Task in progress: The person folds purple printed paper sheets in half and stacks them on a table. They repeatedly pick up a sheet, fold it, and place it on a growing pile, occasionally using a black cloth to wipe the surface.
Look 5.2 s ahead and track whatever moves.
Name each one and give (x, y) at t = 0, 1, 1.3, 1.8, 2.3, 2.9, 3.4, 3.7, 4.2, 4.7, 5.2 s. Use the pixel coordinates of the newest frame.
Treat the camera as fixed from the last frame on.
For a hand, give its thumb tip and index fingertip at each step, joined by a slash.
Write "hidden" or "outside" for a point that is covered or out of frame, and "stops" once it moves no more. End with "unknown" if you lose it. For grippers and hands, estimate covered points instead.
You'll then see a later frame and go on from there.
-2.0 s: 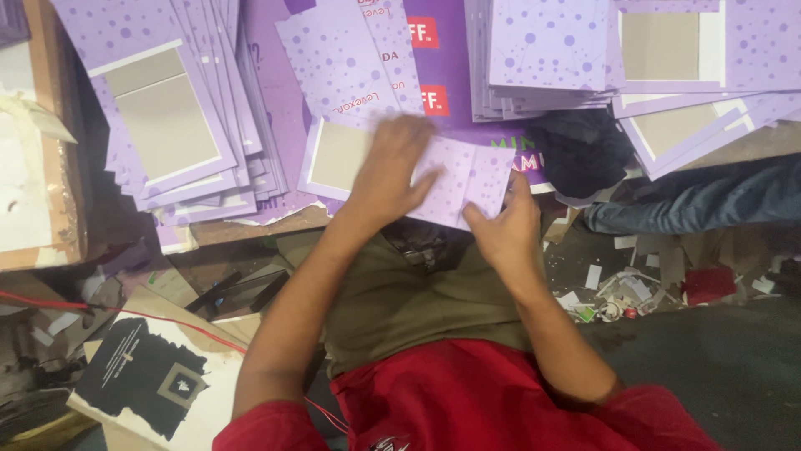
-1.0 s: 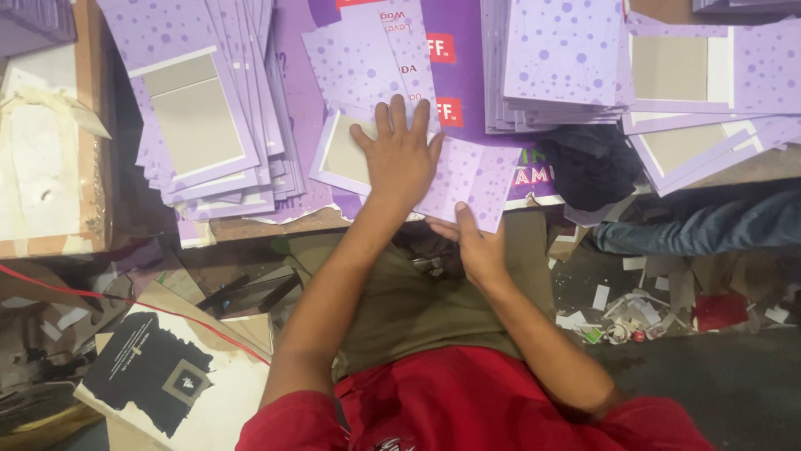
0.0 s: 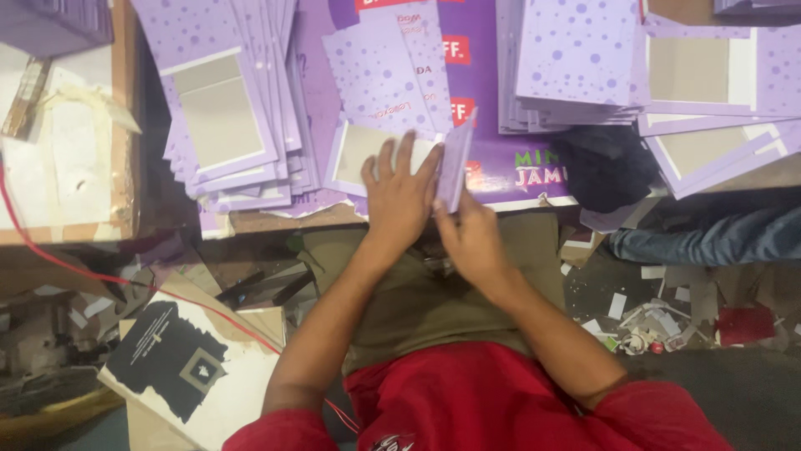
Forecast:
purple dotted card with grey panel: (407, 165) (189, 77) (207, 61) stops
purple dotted card with grey panel: (376, 78) (374, 124) (377, 121) (500, 90) (447, 166) (420, 132) (447, 169) (448, 175) (445, 171) (426, 165) (422, 167)
left hand: (439, 182)/(441, 147) (252, 58)/(143, 37) (388, 120)/(333, 106) (408, 161)/(418, 125) (445, 227)/(467, 139) (405, 154)/(402, 145) (475, 231)/(481, 140) (474, 235)/(484, 154) (476, 210)/(470, 147) (461, 189)/(458, 135) (445, 173)/(448, 132)
right hand: (444, 209)/(447, 193) (407, 186)/(442, 133) (420, 182)/(444, 143) (456, 194)/(480, 150) (513, 207)/(515, 188) (500, 215)/(511, 183) (511, 194)/(537, 158) (507, 162)/(542, 143) (502, 212)/(518, 200) (444, 221)/(466, 191) (461, 208)/(483, 172)

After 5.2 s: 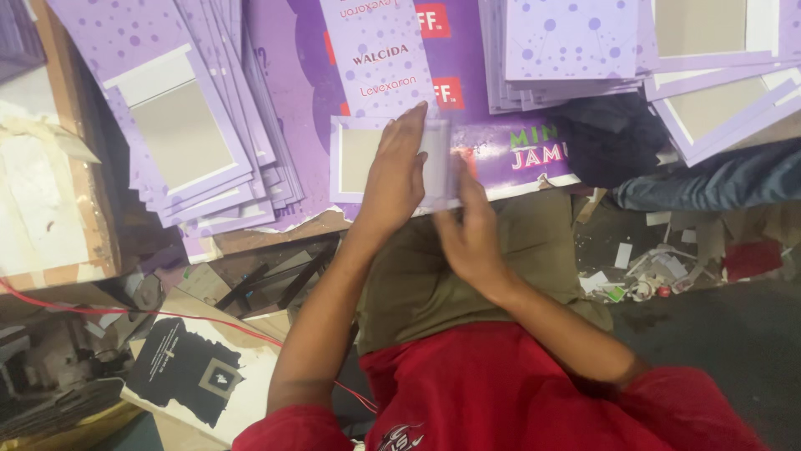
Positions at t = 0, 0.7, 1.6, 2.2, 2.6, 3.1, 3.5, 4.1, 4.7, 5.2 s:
purple dotted card with grey panel: (398, 160) (397, 158) (143, 88) stops
purple dotted card with white panel: (380, 60) (380, 60) (372, 94) (368, 82) (454, 128) (416, 155) (408, 165) (399, 166) (381, 159) (417, 161)
left hand: (425, 160)/(424, 115) (396, 146)/(401, 97) (219, 70)/(111, 57) (348, 80)/(350, 105) (426, 188)/(443, 150) (394, 204)/(424, 183) (457, 216)/(455, 150) (447, 203)/(439, 139) (424, 170)/(417, 124) (430, 134)/(404, 105)
right hand: (446, 198)/(465, 156) (451, 173)/(461, 168) (391, 181)/(427, 106) (396, 178)/(433, 84) (614, 168)/(515, 78) (499, 189)/(503, 159) (487, 170)/(503, 152) (471, 205)/(476, 171) (414, 209)/(436, 161) (478, 185)/(481, 173)

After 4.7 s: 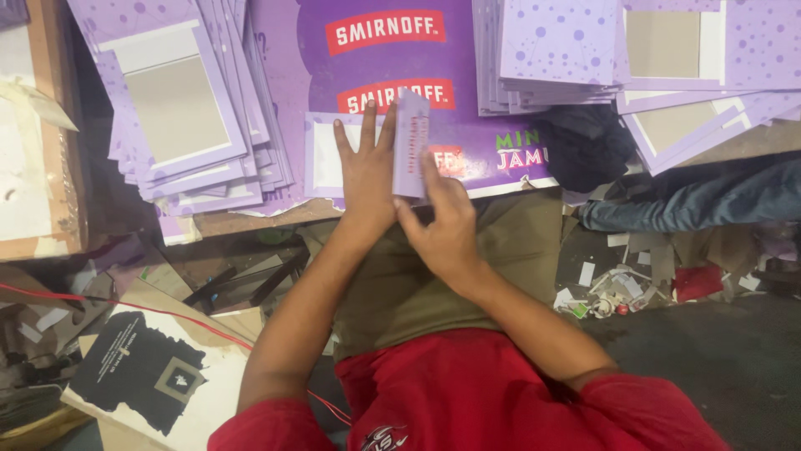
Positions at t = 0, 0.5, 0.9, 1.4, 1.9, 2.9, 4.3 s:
purple dotted card with white panel: (376, 153) (408, 160) (409, 156) (409, 156) (411, 163) (402, 161) (138, 85)
left hand: (416, 168)/(411, 123) (423, 134)/(400, 103) (423, 125)/(399, 100) (423, 134)/(411, 98) (406, 128)/(387, 93) (369, 141)/(358, 116) (116, 220)/(73, 193)
right hand: (405, 204)/(429, 157) (466, 185)/(469, 175) (466, 182)/(468, 174) (467, 180)/(469, 168) (480, 197)/(523, 163) (422, 212)/(410, 192) (435, 217)/(437, 202)

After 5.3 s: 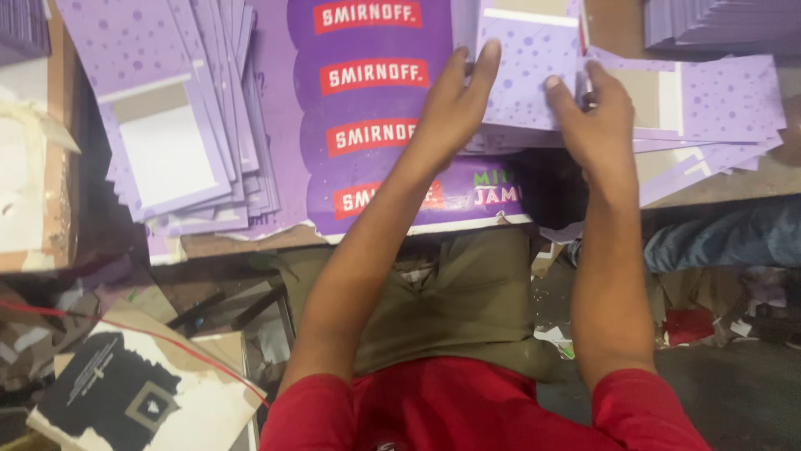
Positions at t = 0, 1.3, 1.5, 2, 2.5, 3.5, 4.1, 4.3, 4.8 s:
purple dotted card with grey panel: (531, 44) (519, 60) (405, 100) (423, 73) (400, 125) (380, 128) (354, 119) (364, 149) (350, 176)
stack of purple dotted cards: (531, 63) (528, 118) (406, 146) (427, 124) (403, 134) (405, 99) stops
left hand: (496, 43)/(471, 43) (419, 179)/(387, 108) (400, 201)/(397, 175) (409, 186)/(371, 137) (408, 150)/(351, 118) (346, 141)/(338, 133) (364, 162)/(348, 138) (333, 167)/(330, 148) (322, 193)/(307, 174)
right hand: (553, 80)/(592, 57) (448, 176)/(462, 140) (398, 198)/(406, 173) (404, 180)/(406, 164) (417, 166)/(445, 147) (433, 178)/(456, 150) (432, 182)/(463, 139) (441, 164)/(449, 131) (387, 171)/(395, 133)

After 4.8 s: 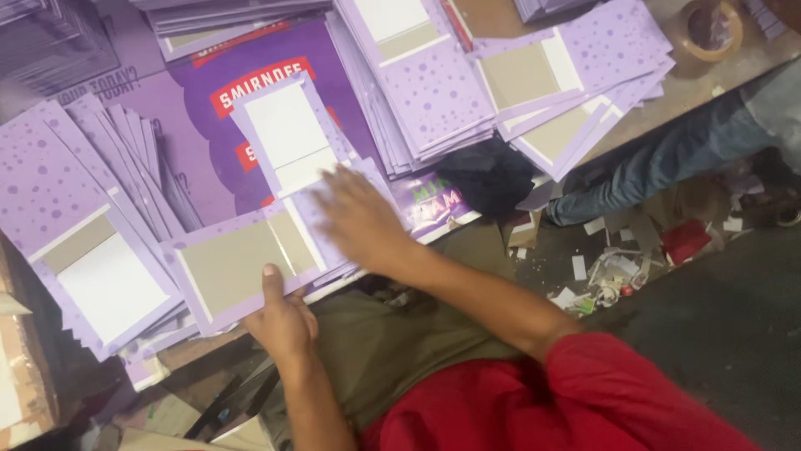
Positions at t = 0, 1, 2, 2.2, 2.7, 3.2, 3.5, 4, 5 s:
purple dotted card with grey panel: (282, 248) (300, 244) (325, 215) (322, 219) (335, 216) (293, 275) (224, 222) (283, 204) (286, 204)
black cloth: (486, 178) (306, 217) (324, 255) (312, 254) (278, 284) (285, 112) (409, 187) (420, 172) (430, 192)
left hand: (269, 269)/(252, 256) (289, 272)/(270, 254) (276, 249)/(257, 225) (265, 308)/(288, 276) (307, 300)/(305, 285) (268, 377)/(262, 348) (254, 341)/(259, 311) (233, 288)/(223, 253) (335, 216)/(275, 158)
right hand: (320, 227)/(313, 190) (315, 239)/(312, 191) (334, 275)/(322, 221) (321, 272)/(311, 227) (305, 296)/(282, 258) (289, 129)/(290, 85) (402, 204)/(420, 160) (400, 199)/(441, 134) (308, 134)/(328, 108)

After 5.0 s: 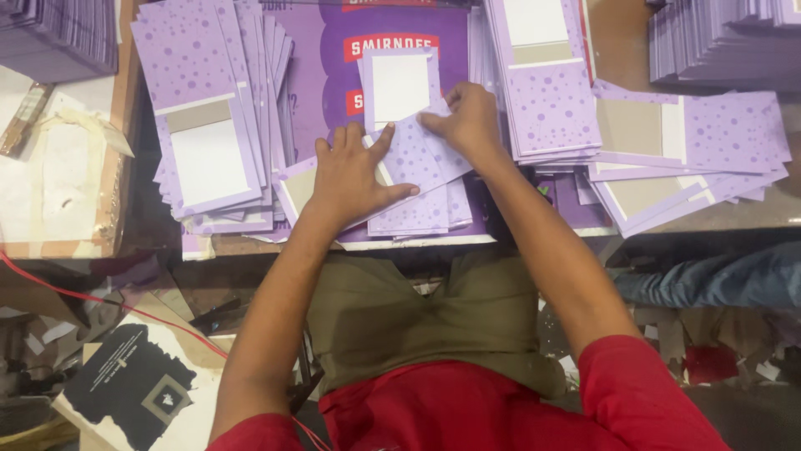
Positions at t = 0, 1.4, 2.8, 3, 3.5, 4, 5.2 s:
purple dotted card with grey panel: (376, 169) (376, 165) (396, 156) (377, 180) (380, 178) (384, 155) (192, 107)
left hand: (414, 196)/(386, 127) (413, 193)/(384, 126) (377, 154)/(366, 145) (375, 148)/(372, 133) (376, 148)/(371, 133) (378, 143)/(361, 136) (394, 161)/(375, 153)
right hand: (422, 118)/(447, 104) (441, 173)/(450, 144) (442, 146)/(435, 127) (413, 176)/(407, 145) (413, 175)/(414, 144) (418, 163)/(435, 123) (416, 181)/(441, 143)

